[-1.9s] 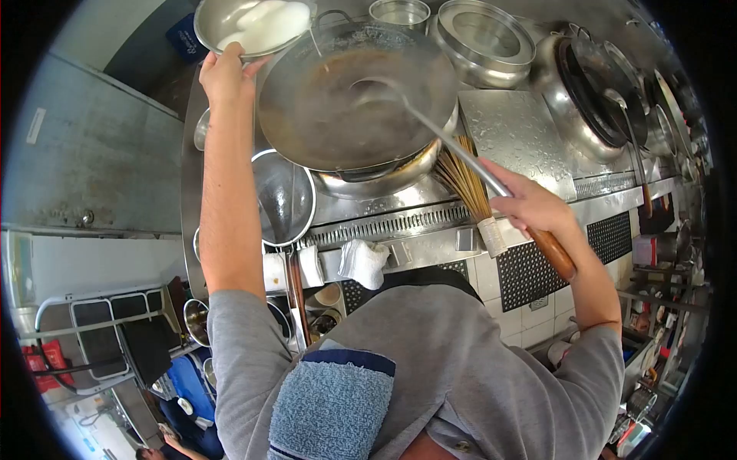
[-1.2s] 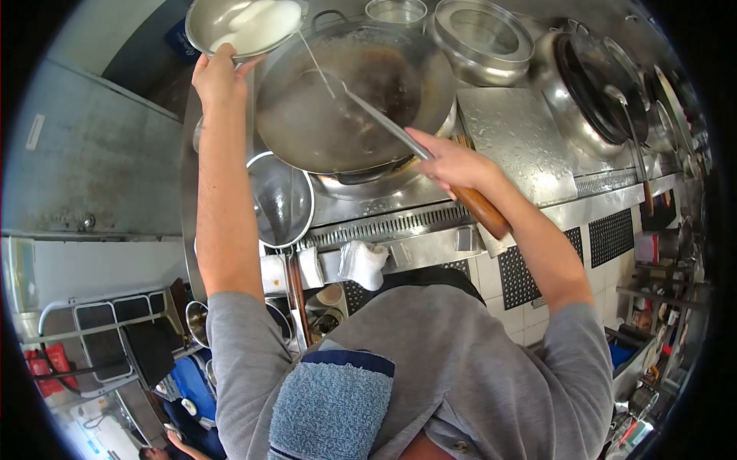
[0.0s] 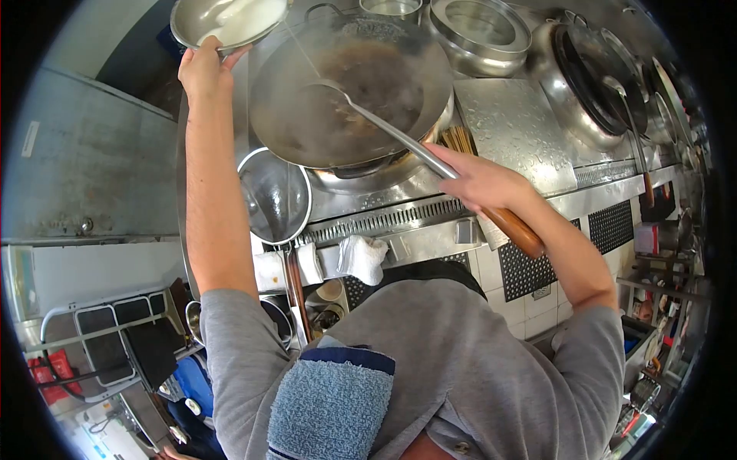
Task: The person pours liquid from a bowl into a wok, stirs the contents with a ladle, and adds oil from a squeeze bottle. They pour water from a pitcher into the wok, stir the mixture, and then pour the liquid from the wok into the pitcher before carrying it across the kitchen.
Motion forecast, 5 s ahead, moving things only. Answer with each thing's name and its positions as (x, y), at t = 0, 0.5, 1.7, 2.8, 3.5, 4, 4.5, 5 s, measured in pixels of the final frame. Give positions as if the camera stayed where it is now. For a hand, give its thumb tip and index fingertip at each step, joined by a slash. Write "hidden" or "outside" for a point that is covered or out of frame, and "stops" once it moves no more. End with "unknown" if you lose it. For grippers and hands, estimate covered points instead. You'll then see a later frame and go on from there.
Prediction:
steel bowl of white slurry: (229, 17) (224, 19) (213, 21) hidden (211, 181) (434, 279) (558, 221) (564, 202)
steel ladle with wooden handle: (420, 151) (456, 97) (433, 95) hidden (498, 163) (435, 95) (480, 140) (446, 146)
left hand: (219, 40)/(212, 33) (215, 39)/(208, 31) (204, 46)/(198, 39) unknown
right hand: (449, 188)/(430, 147) (472, 132)/(463, 93) (444, 119)/(432, 86) unknown

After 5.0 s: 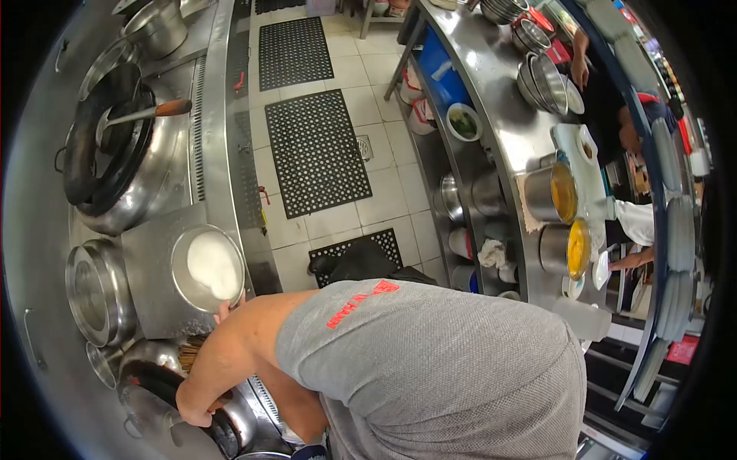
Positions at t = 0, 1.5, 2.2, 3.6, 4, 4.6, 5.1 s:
steel bowl of white slurry: (208, 268) (220, 309) stops
steel ladle with wooden handle: (196, 415) (187, 433) (196, 442) outside (157, 439) outside outside
large dark wok: (170, 423) (184, 436) stops
left hand: (229, 300)/(225, 298) (228, 455)/(231, 453) outside outside outside outside outside
right hand: (214, 412)/(213, 409) (197, 435)/(179, 421) (210, 444)/(189, 435) outside (176, 447)/(152, 429) outside outside

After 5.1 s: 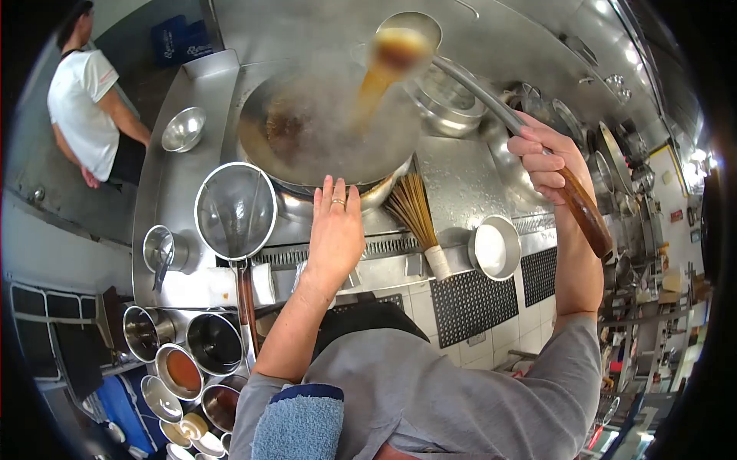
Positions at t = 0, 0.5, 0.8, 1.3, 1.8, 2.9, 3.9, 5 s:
steel ladle with wooden handle: (507, 117) (434, 152) (439, 162) (504, 116) (401, 189) (448, 185) (285, 394) (343, 323)
left hand: (355, 213)/(349, 188) (350, 226)/(341, 193) (352, 228)/(341, 192) (358, 228)/(342, 191) (360, 193)/(347, 197) (375, 309)/(367, 292) (279, 397)/(253, 386) (334, 372)/(314, 351)
right hand: (528, 125)/(507, 111) (443, 172)/(433, 146) (452, 174)/(434, 159) (534, 149)/(508, 120) (411, 229)/(419, 190) (458, 203)/(446, 190) (322, 421)/(301, 386) (393, 334)/(345, 321)

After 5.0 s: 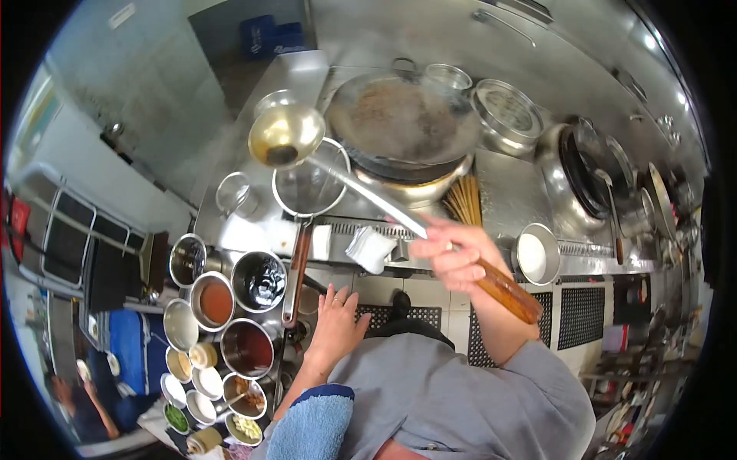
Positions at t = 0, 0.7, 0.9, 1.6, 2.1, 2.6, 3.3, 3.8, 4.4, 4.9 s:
steel ladle with wooden handle: (397, 214) (464, 139) (447, 144) (452, 155) (441, 149) (495, 130) (448, 148) (494, 150) (482, 135) (464, 149)
squeeze bottle of oil: (205, 355) (205, 355) (205, 355) (205, 355) (205, 355) (205, 355) (205, 355) (205, 355) (205, 355) (186, 361)
left hand: (367, 317)/(355, 294) (428, 235)/(424, 208) (434, 199)/(431, 167) (432, 194)/(424, 163) (430, 197)/(421, 166) (430, 199)/(424, 167) (429, 200)/(422, 168) (410, 203)/(409, 175) (206, 344)/(185, 355) (192, 346)/(170, 361)
right hand: (436, 230)/(399, 217) (463, 155)/(461, 140) (454, 159)/(448, 149) (462, 173)/(456, 161) (446, 155)/(436, 151) (512, 133)/(498, 127) (447, 159)/(444, 151) (511, 147)/(511, 152) (484, 136)/(485, 120) (474, 150)/(474, 153)

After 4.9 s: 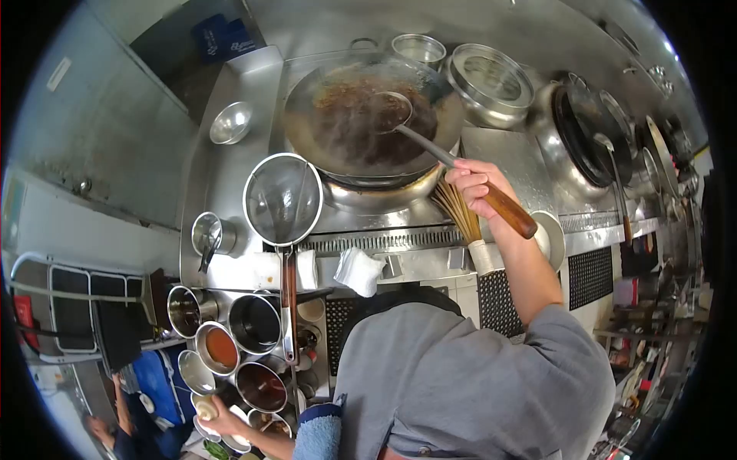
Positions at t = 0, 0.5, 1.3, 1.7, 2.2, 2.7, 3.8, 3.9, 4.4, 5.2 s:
steel ladle with wooden handle: (447, 159) (497, 145) (468, 168) (462, 189) (465, 190) (466, 187) (469, 182) (470, 182) (472, 180) (455, 156)
squeeze bottle of oil: (210, 409) (190, 331) (324, 110) (297, 105) (301, 97) (295, 98) (303, 93) (302, 93) (295, 98) (293, 113)
left hand: (210, 396)/(196, 412) (188, 321)/(158, 319) (322, 132)/(316, 98) (318, 111)/(328, 98) (317, 106)/(330, 95) (313, 102)/(323, 94) (323, 98)/(330, 90) (323, 98)/(329, 90) (315, 102)/(324, 93) (307, 109)/(280, 84)
right hand: (460, 159)/(460, 162) (509, 154)/(503, 145) (476, 197)/(460, 169) (469, 214)/(447, 187) (470, 216)/(449, 190) (473, 209)/(455, 189) (476, 205)/(462, 189) (476, 205)/(462, 189) (479, 201)/(465, 187) (455, 179)/(448, 154)

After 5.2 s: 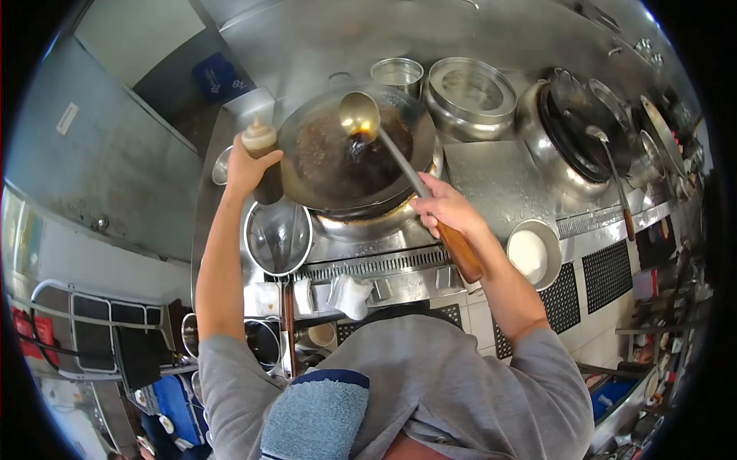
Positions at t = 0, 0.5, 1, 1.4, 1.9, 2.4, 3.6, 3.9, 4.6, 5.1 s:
steel ladle with wooden handle: (415, 181) (373, 180) (414, 190) (414, 170) (387, 196) (435, 143) (434, 165) (467, 106) (395, 195) (425, 192)
squeeze bottle of oil: (264, 161) (177, 331) (200, 422) (221, 405) (222, 395) stops
left hand: (277, 156)/(252, 135) (189, 324)/(156, 313) (203, 411)/(183, 424) (225, 391)/(205, 409) (197, 378)/(172, 388) (352, 235)/(349, 223) (365, 275)/(365, 262) (370, 275)/(369, 263) (363, 253)/(360, 240) (348, 239)/(342, 210)
right hand: (412, 204)/(410, 179) (380, 192)/(387, 175) (437, 215)/(434, 190) (415, 196)/(416, 168) (401, 188)/(403, 196) (447, 146)/(441, 141) (454, 167)/(459, 169) (485, 112)/(468, 101) (394, 213)/(395, 192) (443, 182)/(448, 192)

